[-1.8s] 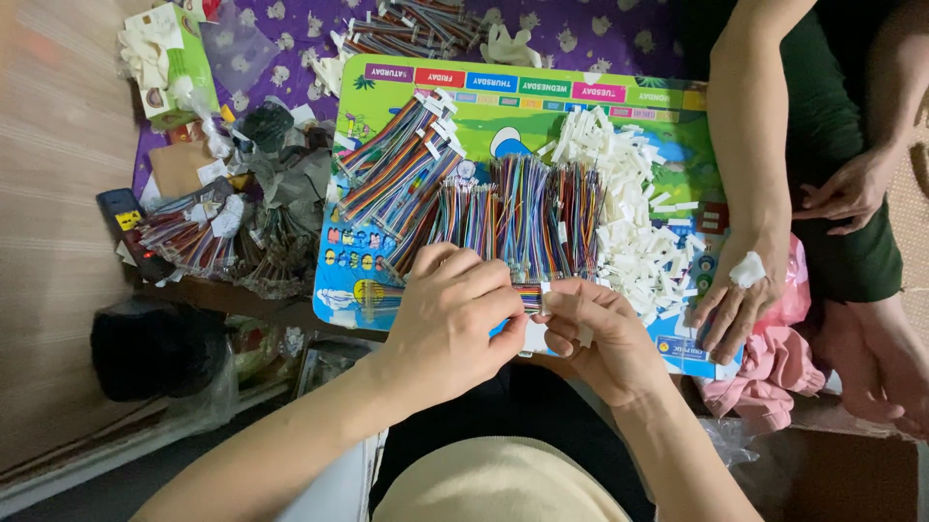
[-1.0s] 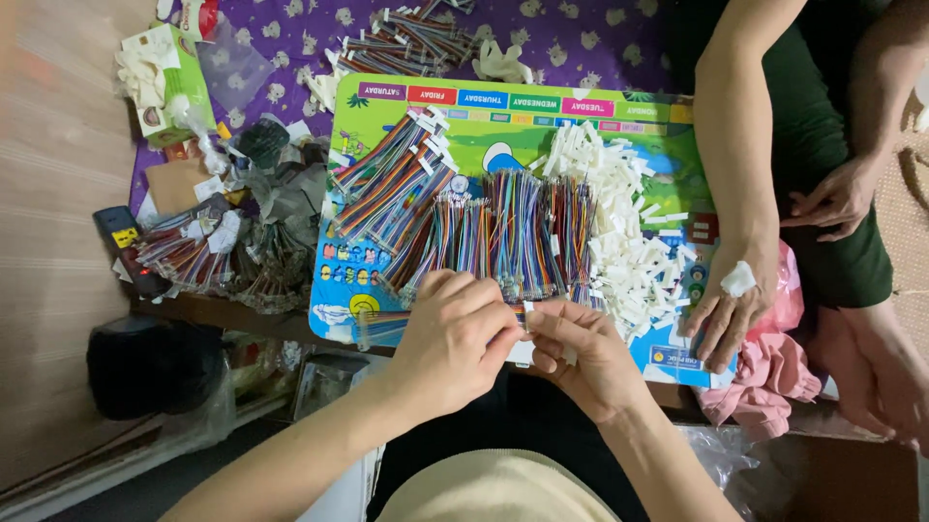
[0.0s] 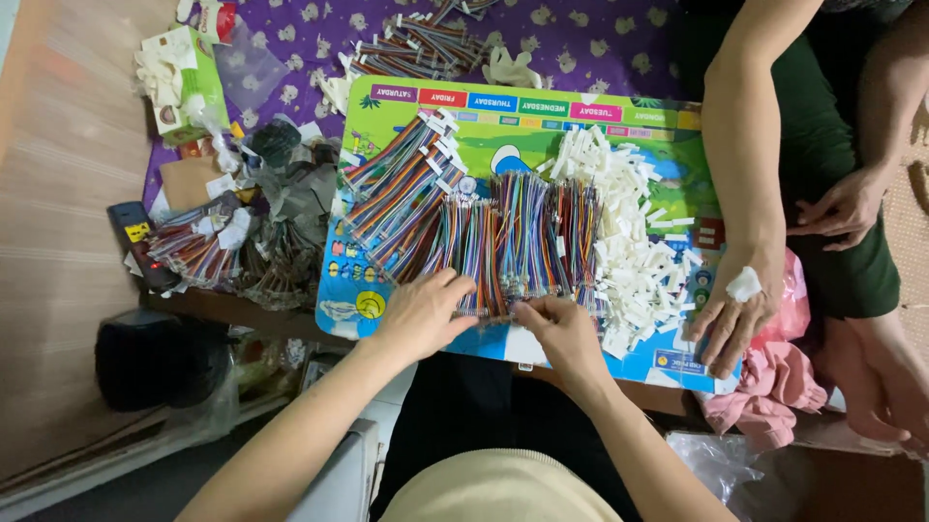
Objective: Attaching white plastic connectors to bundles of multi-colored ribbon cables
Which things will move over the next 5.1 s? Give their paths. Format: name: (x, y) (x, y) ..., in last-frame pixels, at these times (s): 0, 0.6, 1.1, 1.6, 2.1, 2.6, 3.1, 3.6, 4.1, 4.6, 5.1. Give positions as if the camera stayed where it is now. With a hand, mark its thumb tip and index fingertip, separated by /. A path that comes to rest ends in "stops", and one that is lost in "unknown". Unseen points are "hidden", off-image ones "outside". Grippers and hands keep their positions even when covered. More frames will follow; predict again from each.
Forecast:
multi-colored ribbon cable: hidden (513, 260) (483, 261) (478, 279) (501, 347) (508, 347) (506, 352) (484, 327) (474, 349) (487, 327) (459, 347)
white plastic connector: hidden hidden hidden hidden hidden hidden hidden (543, 297) (538, 304) (545, 317) (547, 322)
handful of white plastic connectors: hidden (527, 348) hidden hidden hidden hidden hidden (570, 312) (582, 334) (587, 330) (593, 352)
left hand: (472, 321)/(471, 293) (495, 305)/(479, 283) (508, 309)/(517, 307) (475, 232)/(493, 245) (544, 300)/(510, 332) (545, 311)/(507, 334) (558, 309)/(558, 317) (527, 288)/(531, 303) (532, 320)/(533, 330) (535, 328)/(537, 337) (530, 337)/(527, 347)
right hand: (515, 309)/(516, 319) (497, 319)/(495, 340) (497, 333)/(501, 352) (509, 356)/(514, 368) (534, 265)/(520, 295) (551, 270)/(553, 326) (517, 285)/(518, 283) (569, 296)/(546, 267) (551, 309)/(540, 293) (537, 333)/(528, 315) (557, 329)/(546, 312)

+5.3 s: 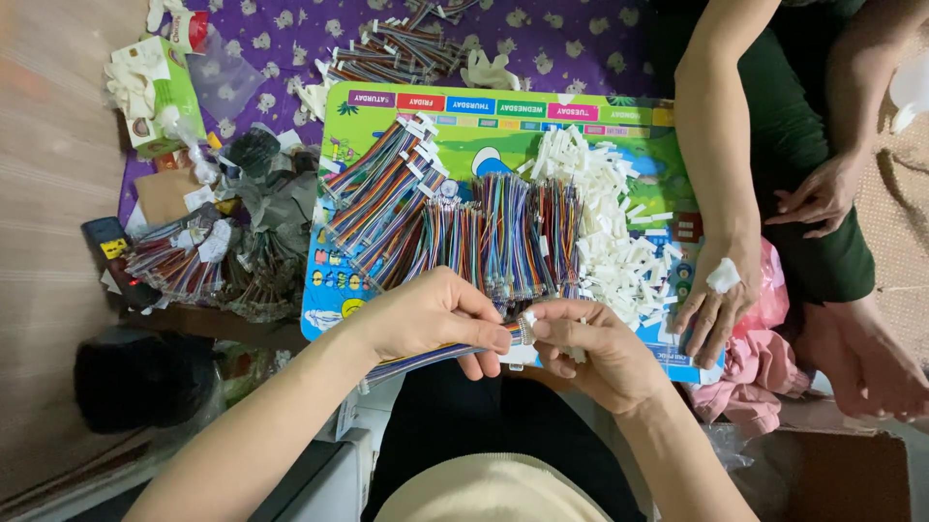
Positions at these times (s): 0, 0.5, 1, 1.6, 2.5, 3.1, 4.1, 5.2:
multi-colored ribbon cable: (443, 352) (436, 348) (434, 344) (446, 325) (439, 330) (451, 323) (451, 315) (377, 207)
white plastic connector: (528, 323) (525, 325) (522, 319) (524, 315) (512, 317) (516, 320) (507, 311) (423, 184)
handful of white plastic connectors: (575, 351) (578, 348) (575, 326) (575, 325) (559, 325) (564, 320) (554, 319) hidden
left hand: (510, 342)/(508, 352) (503, 341)/(501, 350) (501, 331)/(497, 339) (499, 325)/(506, 342) (490, 320)/(493, 344) (490, 301)/(480, 322) (478, 321)/(476, 336) (467, 325)/(487, 297)
right hand: (539, 331)/(528, 314) (532, 335)/(525, 323) (524, 331)/(525, 326) (523, 329)/(529, 323) (499, 329)/(500, 322) (512, 319)/(514, 317) (510, 316)/(508, 314) (508, 312)/(503, 322)

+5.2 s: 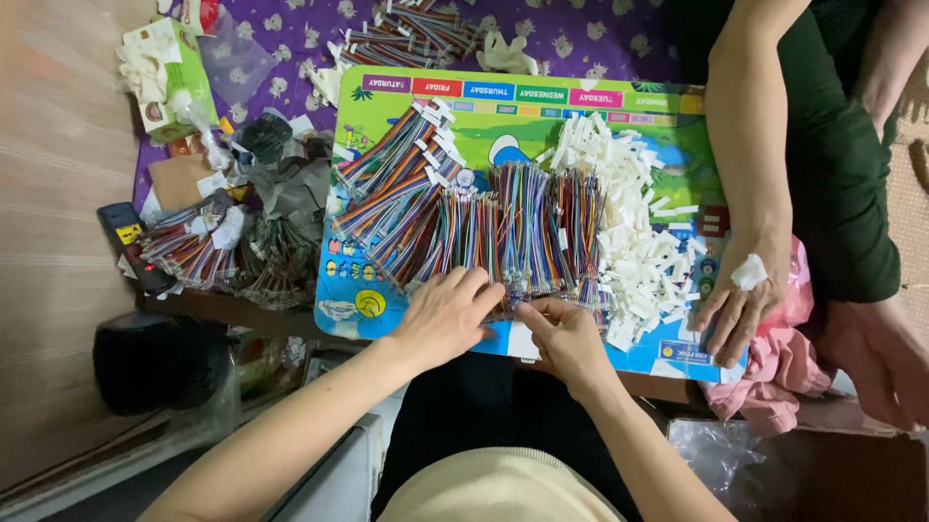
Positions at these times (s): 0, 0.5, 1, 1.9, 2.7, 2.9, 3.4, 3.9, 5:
multi-colored ribbon cable: hidden hidden (499, 266) (515, 242) (487, 276) (486, 295) (494, 359) (496, 361) (469, 346)
handful of white plastic connectors: hidden (531, 341) hidden hidden hidden hidden hidden hidden (573, 322)
left hand: (479, 320)/(500, 292) (493, 294)/(509, 289) (477, 270)/(491, 274) (530, 308)/(537, 328) (481, 231)/(503, 232) (482, 238)/(501, 245) (550, 312)/(526, 342) (550, 315)/(536, 334) (527, 318)/(529, 326)
right hand: (522, 308)/(517, 318) (510, 290)/(479, 302) (503, 313)/(509, 339) (514, 318)/(520, 330) (516, 349)/(522, 361) (511, 365)/(503, 382) (549, 256)/(559, 338) (529, 257)/(541, 334) (542, 299)/(534, 271)

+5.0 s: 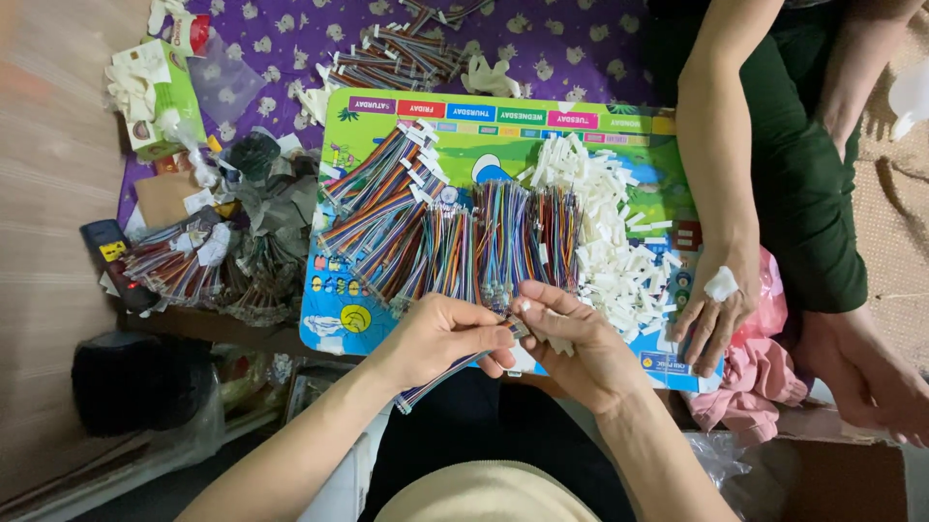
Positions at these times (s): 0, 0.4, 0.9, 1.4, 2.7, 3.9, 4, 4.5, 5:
multi-colored ribbon cable: (457, 365) (453, 367) (446, 351) (432, 359) (431, 354) (428, 360) (426, 363) (429, 362) (439, 354)
white plastic connector: (523, 307) (516, 323) (516, 330) (525, 343) (519, 346) (513, 352) (513, 352) (509, 340) (504, 347)
handful of white plastic connectors: (559, 341) (548, 363) (565, 342) (573, 368) (566, 346) (560, 352) (558, 350) (552, 352) (549, 358)
left hand: (513, 337)/(515, 345) (512, 337)/(516, 344) (511, 351)/(515, 358) (501, 354)/(504, 362) (500, 359)/(496, 366) (491, 362)/(491, 366) (489, 364)/(491, 365) (491, 355)/(491, 362) (486, 350)/(471, 376)
right hand: (528, 318)/(521, 291) (519, 335)/(510, 318) (524, 350)/(512, 334) (540, 350)/(526, 333) (528, 356)/(517, 344) (518, 360)/(516, 350) (520, 355)/(516, 350) (507, 347)/(509, 345) (500, 353)/(502, 356)

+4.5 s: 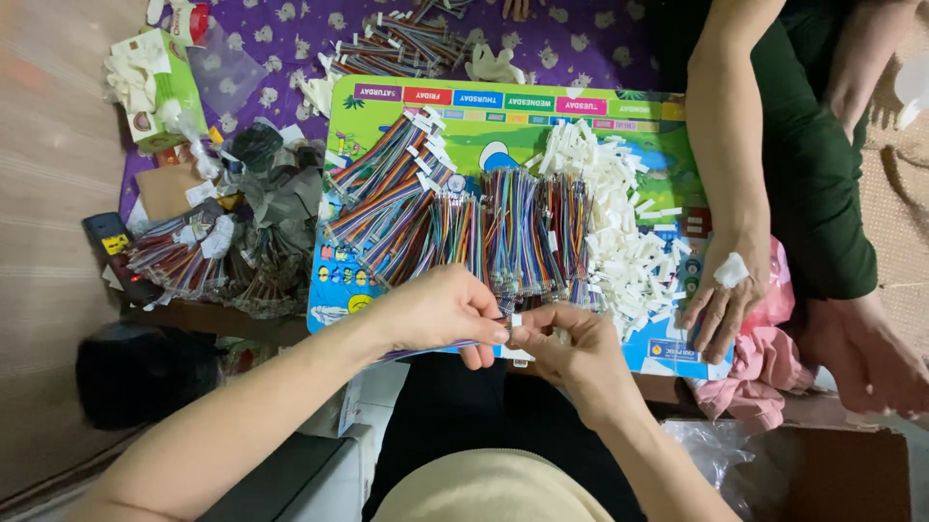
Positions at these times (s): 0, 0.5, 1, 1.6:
multi-colored ribbon cable: (436, 347) (446, 339) (459, 331) (461, 331)
left hand: (499, 338)/(499, 346) (494, 334)/(479, 360) (503, 331)/(477, 347) (501, 332)/(477, 352)

